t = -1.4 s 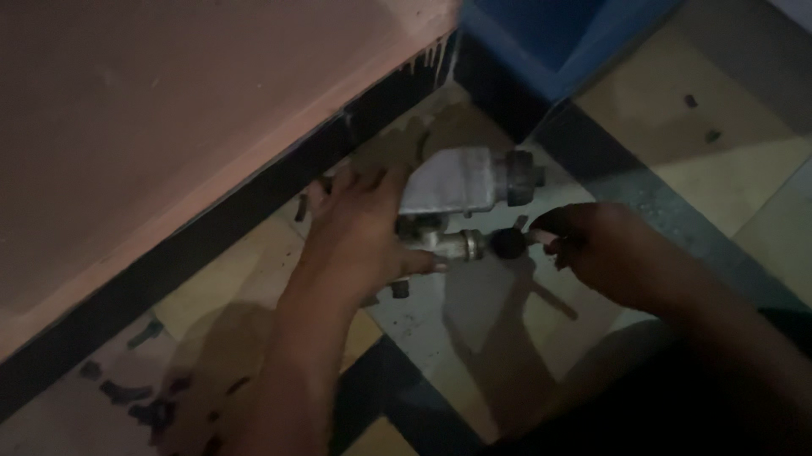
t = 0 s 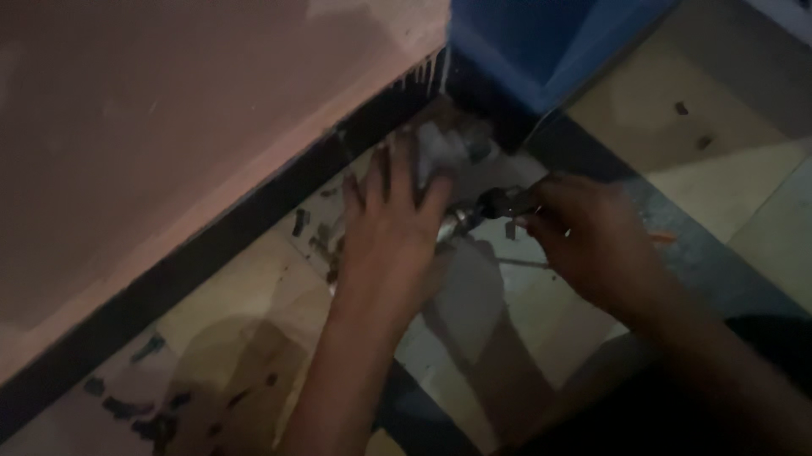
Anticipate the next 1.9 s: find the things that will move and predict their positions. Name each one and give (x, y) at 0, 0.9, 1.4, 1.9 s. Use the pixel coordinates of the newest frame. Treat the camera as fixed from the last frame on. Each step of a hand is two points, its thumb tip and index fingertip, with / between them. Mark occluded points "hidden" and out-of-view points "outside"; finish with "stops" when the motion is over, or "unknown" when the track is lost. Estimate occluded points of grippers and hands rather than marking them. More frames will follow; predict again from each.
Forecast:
metal master cylinder with plastic reservoir: (425, 209) (415, 239) (409, 244) (411, 247)
thin tool with orange handle: (657, 238) (591, 221) (592, 206) (589, 211)
left hand: (431, 245)/(438, 184) (415, 294)/(455, 180) (420, 292)/(452, 182) (427, 288)/(455, 180)
right hand: (522, 223)/(519, 213) (480, 253)/(473, 244) (478, 264)/(470, 255) (477, 265)/(473, 258)

